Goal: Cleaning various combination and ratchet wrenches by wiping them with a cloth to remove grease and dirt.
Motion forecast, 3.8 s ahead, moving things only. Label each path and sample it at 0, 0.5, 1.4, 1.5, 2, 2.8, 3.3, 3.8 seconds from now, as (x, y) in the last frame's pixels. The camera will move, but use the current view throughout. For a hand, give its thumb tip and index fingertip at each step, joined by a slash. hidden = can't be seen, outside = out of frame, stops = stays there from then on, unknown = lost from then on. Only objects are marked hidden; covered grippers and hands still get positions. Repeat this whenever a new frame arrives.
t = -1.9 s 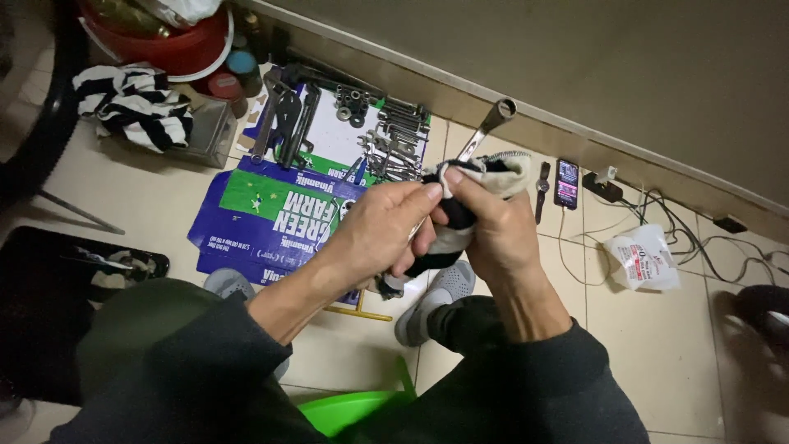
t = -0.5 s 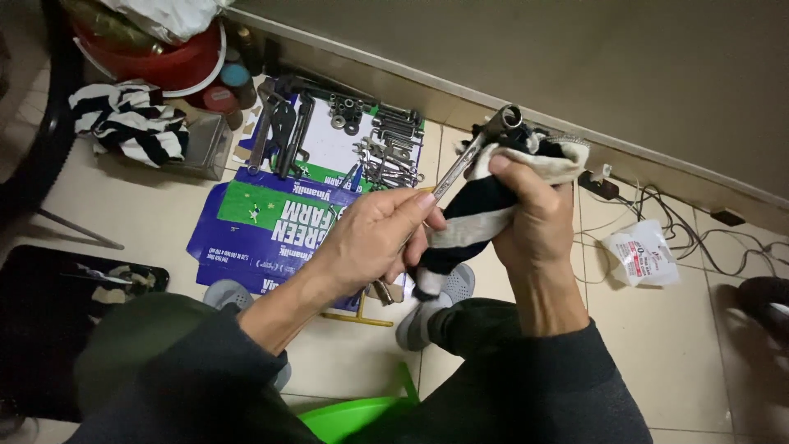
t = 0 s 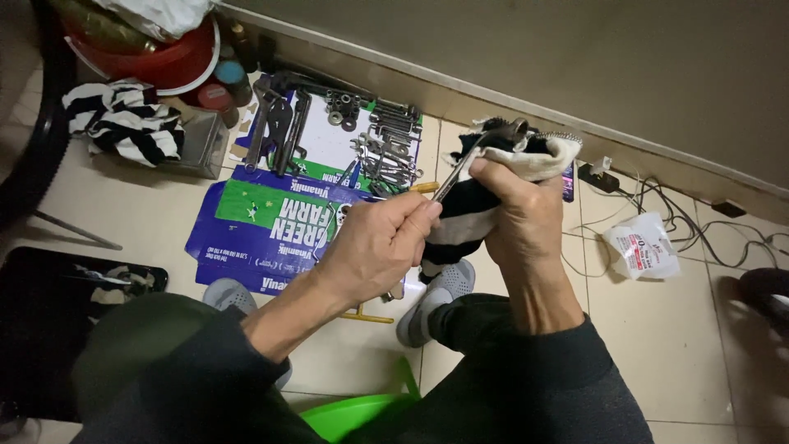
silver offset ring wrench: (440, 195) (435, 200) (436, 203) (436, 205) (438, 213) (427, 187) (412, 175) (388, 173)
black and white striped cloth: (483, 191) (472, 198) (512, 162) (514, 164) (521, 185) (451, 187) (430, 205) (432, 226)
left hand: (437, 209)/(435, 248) (426, 205)/(417, 244) (426, 202)/(435, 241) (424, 206)/(433, 243) (426, 210)/(427, 249) (421, 188)/(430, 218) (428, 202)/(423, 157) (362, 126)/(359, 123)
right hand: (464, 165)/(488, 140) (448, 176)/(470, 151) (480, 143)/(516, 104) (486, 141)/(507, 116) (527, 142)/(543, 136) (430, 166)/(433, 157) (428, 225)/(417, 203) (424, 249)/(421, 230)

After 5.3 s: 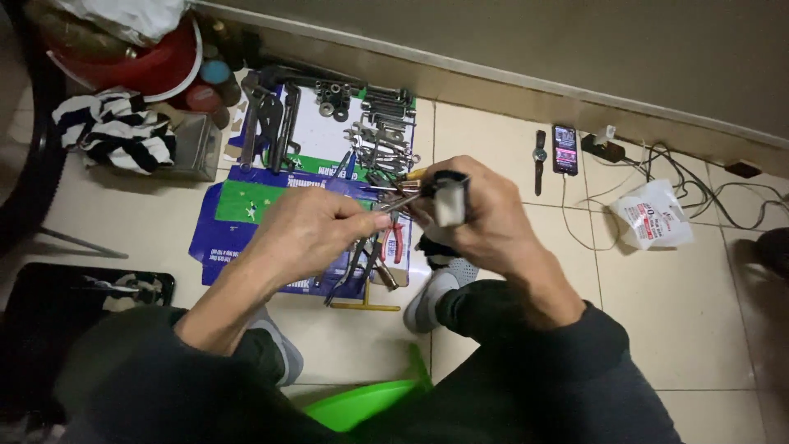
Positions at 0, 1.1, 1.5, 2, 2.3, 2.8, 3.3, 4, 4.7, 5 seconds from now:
silver offset ring wrench: (380, 211) (382, 208) (385, 211) (382, 198) (370, 194) (350, 173) (356, 187) (327, 180) (342, 182) (328, 178)
black and white striped cloth: (446, 202) (470, 186) (467, 182) (455, 196) (459, 180) (433, 190) (423, 183) (440, 164) (425, 170) (415, 161)
left hand: (377, 221)/(368, 241) (402, 190)/(414, 188) (407, 192)/(421, 190) (397, 176)/(406, 180) (429, 192)/(413, 182) (386, 178)/(384, 176) (415, 188)/(401, 187) (392, 157)/(359, 140) (377, 160)/(372, 176) (349, 152)/(358, 166)
right hand: (417, 205)/(418, 184) (509, 137)/(479, 151) (446, 166)/(462, 128) (422, 208)/(426, 167) (449, 173)/(454, 137) (466, 197)/(472, 155) (446, 187)/(466, 117) (494, 142)/(453, 128) (464, 155)/(458, 138) (460, 158)/(457, 143)

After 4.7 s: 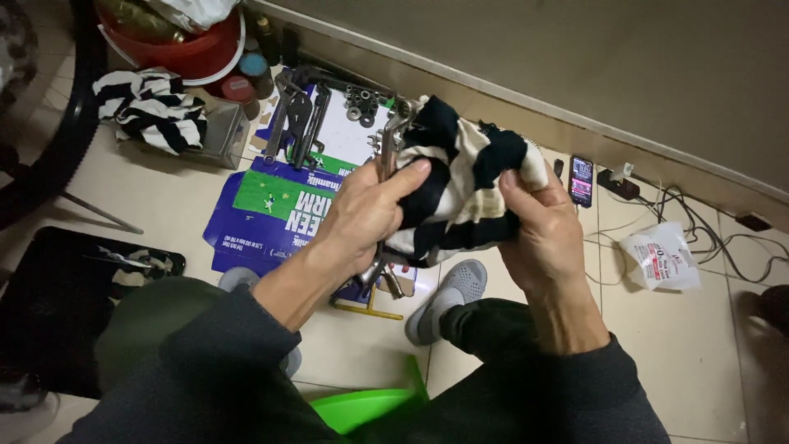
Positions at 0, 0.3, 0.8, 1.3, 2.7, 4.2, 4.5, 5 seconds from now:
silver offset ring wrench: (382, 185) (367, 179) (386, 198) (393, 194) (398, 204) (367, 194) (371, 230) (389, 261)
black and white striped cloth: (464, 183) (454, 173) (468, 198) (441, 190) (481, 207) (500, 181) (484, 224) (492, 228)
left hand: (420, 167)/(411, 183) (392, 157)/(396, 171) (417, 199)/(419, 199) (444, 192)/(439, 182) (470, 205)/(454, 200) (395, 145)/(397, 193) (425, 197)/(405, 228) (422, 264)/(425, 264)
right hand: (504, 173)/(499, 156) (498, 175)/(498, 160) (521, 167)/(513, 146) (493, 220)/(503, 144) (541, 145)/(494, 153) (601, 148)/(576, 133) (537, 168)/(549, 157) (567, 155)/(546, 140)

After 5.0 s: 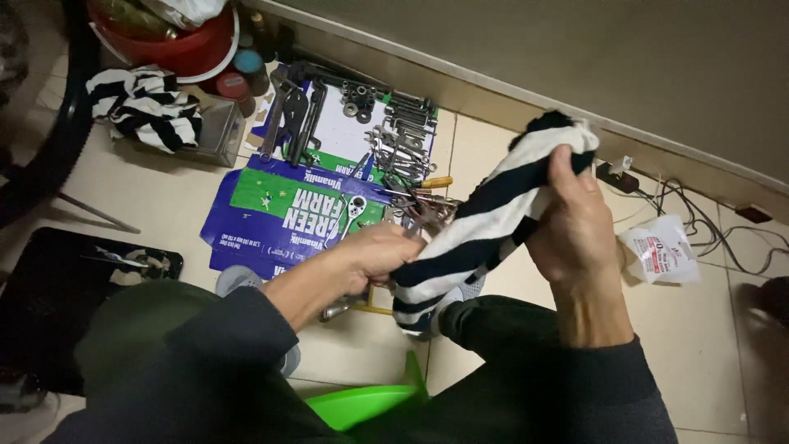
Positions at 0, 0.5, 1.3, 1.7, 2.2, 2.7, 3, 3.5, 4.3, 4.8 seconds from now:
silver offset ring wrench: (385, 257) (340, 187) (333, 194) (305, 172) (288, 146) (325, 176) (361, 185) (347, 183) (285, 141) (342, 182)
black and white striped cloth: (487, 222) (470, 212) (472, 208) (464, 204) (447, 202) (496, 193) (515, 197) (486, 209) (456, 186) (494, 183)
left hand: (417, 259)/(421, 259) (369, 153)/(374, 170) (370, 213)/(361, 203) (355, 175)/(334, 172) (335, 155)/(329, 124) (362, 218)/(353, 192) (388, 214)/(370, 194) (380, 202)/(364, 194) (337, 145)/(309, 107) (350, 203)/(379, 138)
right hand: (561, 147)/(541, 133) (530, 203)/(519, 180) (550, 171)/(519, 181) (565, 172)/(541, 165) (567, 251)/(550, 208) (622, 166)/(615, 155) (614, 166)/(616, 176) (583, 190)/(590, 162) (591, 172)/(595, 160) (622, 182)/(635, 158)

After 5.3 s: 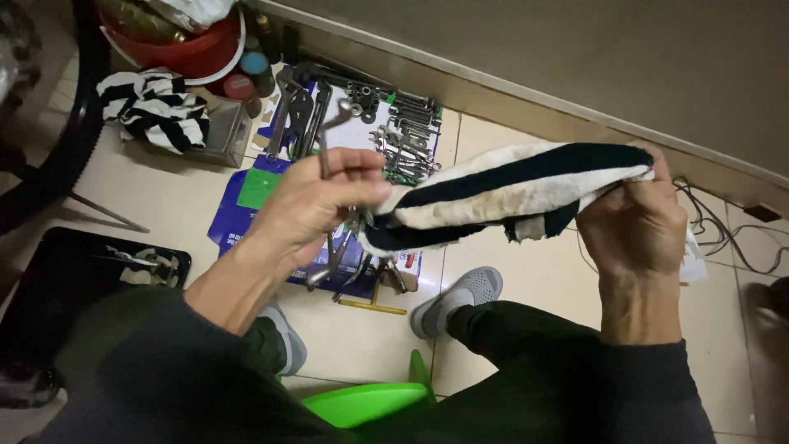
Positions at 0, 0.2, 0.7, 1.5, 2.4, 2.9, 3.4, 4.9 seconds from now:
silver offset ring wrench: (325, 179) (333, 184) (338, 185) (349, 193) (381, 242) (392, 251) (392, 234) (373, 212)
black and white striped cloth: (499, 192) (498, 191) (495, 190) (470, 197) (479, 240) (467, 257) (451, 256) (446, 231)
left hand: (384, 189)/(381, 163) (385, 208)/(391, 175) (383, 224)/(385, 195) (392, 191)/(385, 216) (430, 292)/(422, 280) (448, 292)/(446, 280) (456, 259)/(460, 237) (433, 190)/(429, 192)
right hand: (613, 179)/(627, 155) (608, 181)/(628, 145) (605, 182)/(629, 151) (574, 186)/(583, 188) (572, 162)/(517, 174) (534, 183)/(511, 180) (495, 193)/(522, 157) (480, 230)/(480, 188)

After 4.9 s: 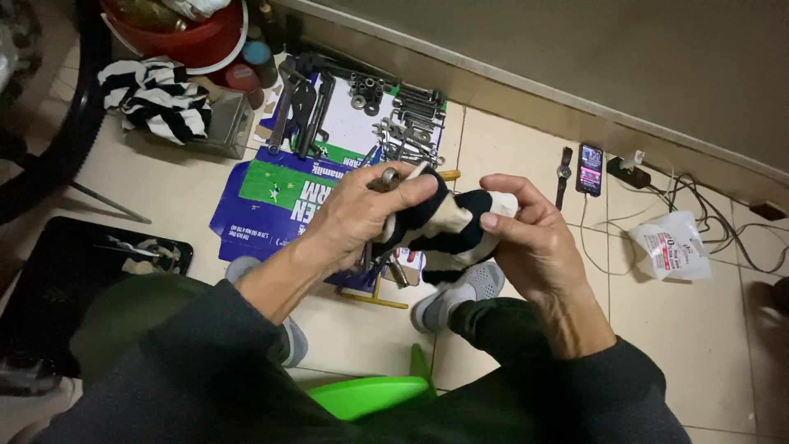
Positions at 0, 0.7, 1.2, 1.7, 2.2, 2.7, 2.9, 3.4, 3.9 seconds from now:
silver offset ring wrench: (374, 203) (374, 178) (367, 169) (361, 221) (354, 229) (392, 231) (379, 211) (389, 223) (405, 254)
black and white striped cloth: (448, 224) (435, 220) (427, 251) (465, 195) (430, 247) (454, 249) (457, 257) (463, 232) (459, 207)
left hand: (435, 183)/(430, 185) (421, 174)/(403, 144) (408, 165)/(400, 136) (400, 219)/(414, 188) (397, 230)/(413, 194) (420, 236)/(424, 247) (415, 217)/(414, 221) (422, 195)/(430, 206) (437, 210)/(445, 231)
right hand: (482, 224)/(483, 181) (465, 230)/(464, 212) (450, 231)/(444, 219) (476, 226)/(465, 175) (438, 227)/(435, 202) (461, 196)/(451, 198) (455, 204)/(448, 206) (513, 184)/(495, 187) (490, 180)/(486, 162)

